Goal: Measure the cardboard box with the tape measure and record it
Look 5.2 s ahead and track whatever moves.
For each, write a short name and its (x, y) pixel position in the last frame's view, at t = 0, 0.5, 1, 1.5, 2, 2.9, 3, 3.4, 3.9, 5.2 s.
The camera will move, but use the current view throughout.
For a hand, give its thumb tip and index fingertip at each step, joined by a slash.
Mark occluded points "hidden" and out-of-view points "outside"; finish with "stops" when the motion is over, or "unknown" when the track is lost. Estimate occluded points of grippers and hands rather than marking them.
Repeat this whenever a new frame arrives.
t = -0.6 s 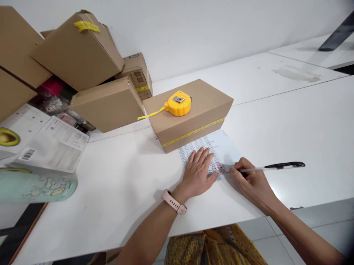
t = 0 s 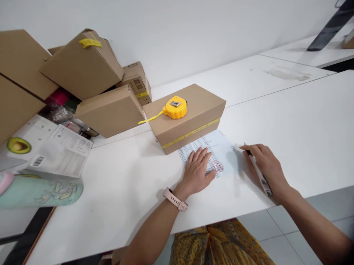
yellow tape measure: (176, 107) (176, 107) (221, 115) (211, 124) (117, 127) (135, 122) (135, 123) (138, 127) (201, 183) (220, 138)
black and clear pen: (258, 171) (244, 172) stops
left hand: (215, 170)/(212, 154) (185, 115)/(171, 98) (244, 122)/(216, 99) (237, 130)/(205, 110) (111, 121)/(121, 122) (127, 112)/(136, 120) (127, 112)/(136, 120) (135, 123)/(139, 123) (216, 206)/(204, 161) (229, 120)/(217, 124)
right hand: (245, 156)/(238, 151) (250, 154)/(239, 145) (284, 129)/(257, 127) (237, 104)/(221, 121) unknown

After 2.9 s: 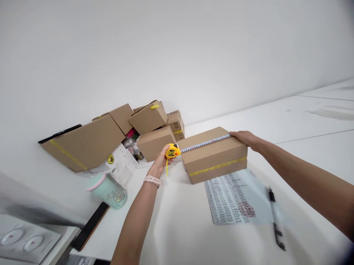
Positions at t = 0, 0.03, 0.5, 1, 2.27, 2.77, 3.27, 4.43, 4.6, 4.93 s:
yellow tape measure: (173, 152) (173, 152) (175, 156) (226, 215) (241, 173) (184, 190) (176, 160) (228, 200) stops
cardboard box with yellow tape stripe: (213, 154) (213, 154) (213, 154) (213, 154) (213, 154) (213, 154) (218, 153) (215, 144) stops
left hand: (170, 145)/(174, 150) (170, 145)/(174, 150) (175, 153)/(177, 153) (230, 222)/(226, 191) (242, 159)/(237, 161) (187, 187)/(176, 175) (173, 158)/(174, 152) (228, 199)/(224, 182) (219, 193)/(221, 181) (221, 193)/(222, 182)
right hand: (228, 134)/(232, 138) (227, 134)/(232, 138) (231, 129)/(235, 135) (211, 127)/(218, 134) unknown

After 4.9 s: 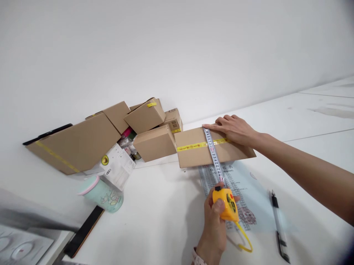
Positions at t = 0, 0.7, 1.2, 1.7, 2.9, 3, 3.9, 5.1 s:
yellow tape measure: (226, 204) (231, 209) (245, 245) outside (201, 150) stops
black and clear pen: (279, 225) (279, 225) (279, 225) (279, 225) outside outside (297, 222) (297, 223)
cardboard box with yellow tape stripe: (215, 145) (215, 145) (214, 161) (217, 159) stops
left hand: (222, 200)/(222, 186) (238, 212)/(223, 186) unknown
right hand: (220, 129)/(204, 125) (222, 126)/(207, 119) (234, 168)/(227, 157) (295, 184)/(286, 194) (344, 240)/(345, 229) outside/(329, 218) (249, 210)/(263, 225) (251, 211)/(262, 224)

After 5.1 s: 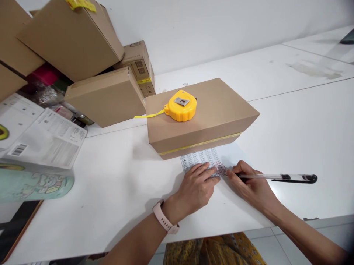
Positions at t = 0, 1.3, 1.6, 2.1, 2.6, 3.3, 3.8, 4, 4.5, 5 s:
yellow tape measure: (181, 106) (181, 106) (181, 106) (181, 106) (181, 106) (181, 106) (181, 106) (184, 104) (239, 152) (206, 151)
black and clear pen: (272, 177) (274, 176) (273, 176) (273, 175) (273, 174) (293, 185) (233, 173) stops
left hand: (212, 181)/(219, 179) (212, 181)/(219, 179) (211, 181)/(219, 179) (212, 182)/(220, 180) (211, 182)/(219, 180) (211, 181)/(219, 179) (195, 118)/(188, 96) (200, 112)/(179, 87) (308, 152)/(236, 118) (250, 157)/(210, 128)
right hand: (228, 171)/(236, 180) (228, 169)/(238, 179) (229, 169)/(238, 179) (229, 169)/(239, 180) (230, 169)/(239, 179) (240, 161)/(245, 166) (246, 163)/(236, 150) (248, 160)/(240, 151) (304, 131)/(251, 152) (237, 121)/(236, 154)

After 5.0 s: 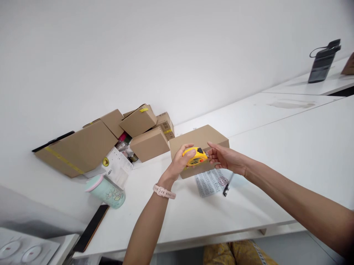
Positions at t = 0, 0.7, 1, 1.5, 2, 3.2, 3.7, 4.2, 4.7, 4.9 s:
yellow tape measure: (195, 156) (162, 152) (163, 151) (166, 154) (212, 197) (214, 169) (216, 170) (174, 173) (189, 158) (200, 166)
cardboard box with yellow tape stripe: (199, 149) (199, 149) (199, 149) (199, 149) (199, 149) (199, 149) (199, 149) (201, 149) (196, 134) (195, 134)
left hand: (197, 149)/(196, 147) (160, 145)/(162, 149) (161, 143)/(164, 147) (164, 148)/(167, 147) (208, 188)/(219, 177) (205, 150)/(214, 153) (209, 155)/(214, 153) (170, 166)/(170, 162) (190, 153)/(187, 143) (204, 162)/(203, 153)
right hand: (204, 143)/(207, 156) (217, 127)/(221, 132) (210, 130)/(216, 134) (212, 127)/(218, 130) (199, 116)/(201, 125) (192, 129)/(190, 129) (193, 127)/(191, 127) (223, 134)/(218, 129) (200, 115)/(202, 122) (200, 115)/(199, 118)

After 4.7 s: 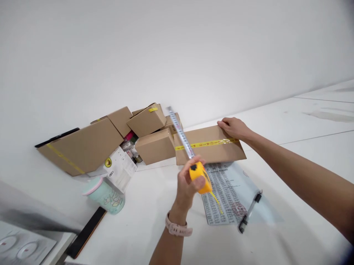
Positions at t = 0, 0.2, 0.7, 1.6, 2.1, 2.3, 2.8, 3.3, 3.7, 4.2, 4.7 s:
yellow tape measure: (200, 178) (214, 189) (217, 200) (222, 206) (219, 264) outside outside (196, 150) (201, 150) (200, 147) (200, 147)
black and clear pen: (251, 211) (251, 211) (251, 211) (251, 211) (251, 211) (251, 211) (251, 211) (251, 211) (276, 224) (282, 189) (272, 188)
cardboard box with yellow tape stripe: (210, 144) (209, 144) (209, 145) (209, 146) (210, 163) (214, 160) stops
left hand: (203, 176)/(199, 158) (220, 188)/(218, 171) (221, 199)/(223, 180) (230, 213)/(226, 188) outside/(224, 233) outside outside/(228, 236) (201, 158)/(197, 143) (204, 153)/(202, 145) (239, 204)/(245, 203) (250, 223)/(251, 209)
right hand: (218, 122)/(219, 129) (217, 121)/(215, 125) (217, 127)/(204, 124) (215, 127)/(205, 125) (222, 166)/(219, 157) (251, 158)/(238, 152) (262, 211)/(246, 204) (258, 200)/(246, 198) (267, 208)/(270, 216) (252, 192)/(260, 203) (247, 193)/(260, 204)

